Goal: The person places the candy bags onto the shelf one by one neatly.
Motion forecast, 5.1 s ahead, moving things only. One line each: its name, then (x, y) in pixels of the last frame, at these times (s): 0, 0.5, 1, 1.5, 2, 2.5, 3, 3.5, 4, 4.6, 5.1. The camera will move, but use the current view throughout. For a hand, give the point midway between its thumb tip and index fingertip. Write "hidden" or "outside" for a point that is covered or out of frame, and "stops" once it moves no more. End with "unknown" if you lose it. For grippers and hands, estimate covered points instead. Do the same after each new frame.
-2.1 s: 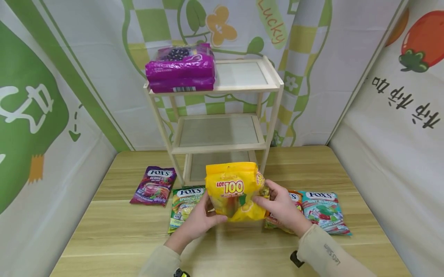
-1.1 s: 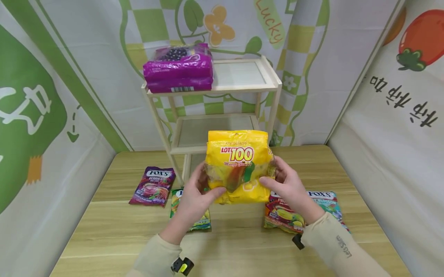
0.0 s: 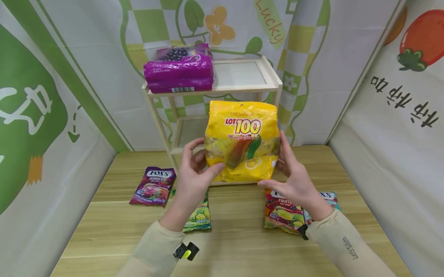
yellow Lot 100 mango candy bag: (242, 142) (247, 126) (248, 113) (248, 104) (248, 99) (247, 96) (247, 94) (249, 91) (249, 87) (249, 83) (249, 81)
left hand: (209, 151) (211, 138) (213, 129) (213, 127) (214, 119) (213, 116) (214, 112) (215, 104) (217, 94) (216, 86) (213, 86)
right hand: (264, 159) (268, 145) (271, 130) (273, 121) (272, 115) (272, 111) (273, 114) (275, 105) (275, 95) (273, 85) (272, 80)

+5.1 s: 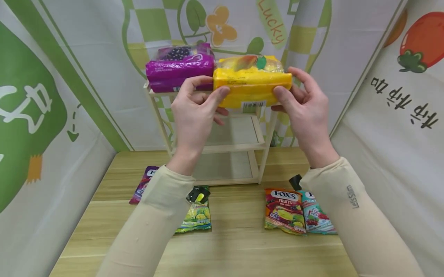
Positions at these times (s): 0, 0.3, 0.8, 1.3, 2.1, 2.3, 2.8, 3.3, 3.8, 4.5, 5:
yellow Lot 100 mango candy bag: (251, 81) (251, 79) (251, 76) (249, 74) (248, 70) stops
left hand: (215, 86) (215, 83) (213, 86) (215, 89) (216, 87) (215, 88) (215, 89) (214, 88) (215, 89) (206, 110) (185, 137)
right hand: (274, 80) (274, 77) (274, 78) (267, 85) (267, 81) (266, 80) (264, 80) (263, 82) (264, 82) (279, 89) (269, 108)

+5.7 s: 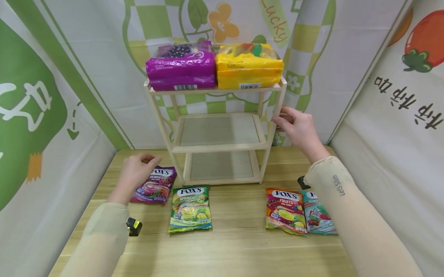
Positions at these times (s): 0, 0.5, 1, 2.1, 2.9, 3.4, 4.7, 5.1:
purple Fox's Berries candy bag: (155, 186) (155, 186) (157, 184) (156, 187) (153, 189) (150, 194) (147, 206) (147, 209)
left hand: (154, 158) (141, 174) (139, 181) (142, 188) (135, 184) (134, 185) (137, 191) (138, 192)

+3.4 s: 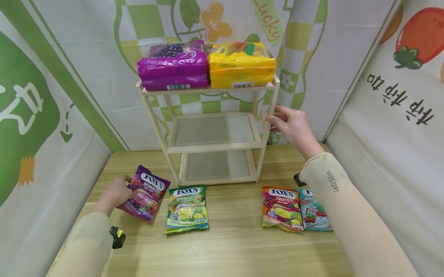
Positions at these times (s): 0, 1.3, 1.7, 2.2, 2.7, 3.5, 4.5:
purple Fox's Berries candy bag: (144, 195) (140, 207) (141, 210) (149, 207) (161, 198) (177, 175) (182, 156)
left hand: (129, 187) (133, 192) (134, 193) (142, 192) (152, 183) (162, 165) (163, 151)

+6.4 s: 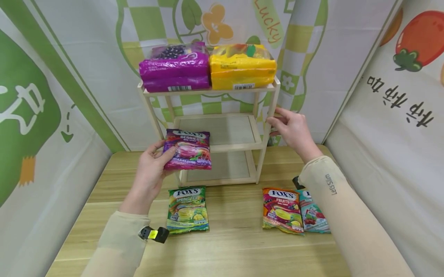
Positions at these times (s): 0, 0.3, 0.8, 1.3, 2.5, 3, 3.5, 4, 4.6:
purple Fox's Berries candy bag: (187, 150) (187, 150) (187, 150) (187, 149) (189, 145) (190, 144) (190, 143) (190, 141) (190, 139)
left hand: (166, 144) (165, 145) (168, 147) (175, 153) (180, 155) (181, 155) (184, 155) stops

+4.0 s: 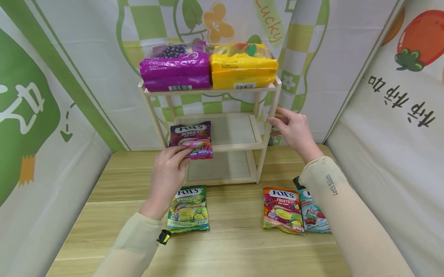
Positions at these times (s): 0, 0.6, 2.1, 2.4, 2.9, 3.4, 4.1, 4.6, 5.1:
purple Fox's Berries candy bag: (191, 141) (191, 139) (192, 134) stops
left hand: (186, 153) (186, 152) (187, 147) (187, 147) (187, 145) (187, 144) (187, 144) (184, 149) (176, 157)

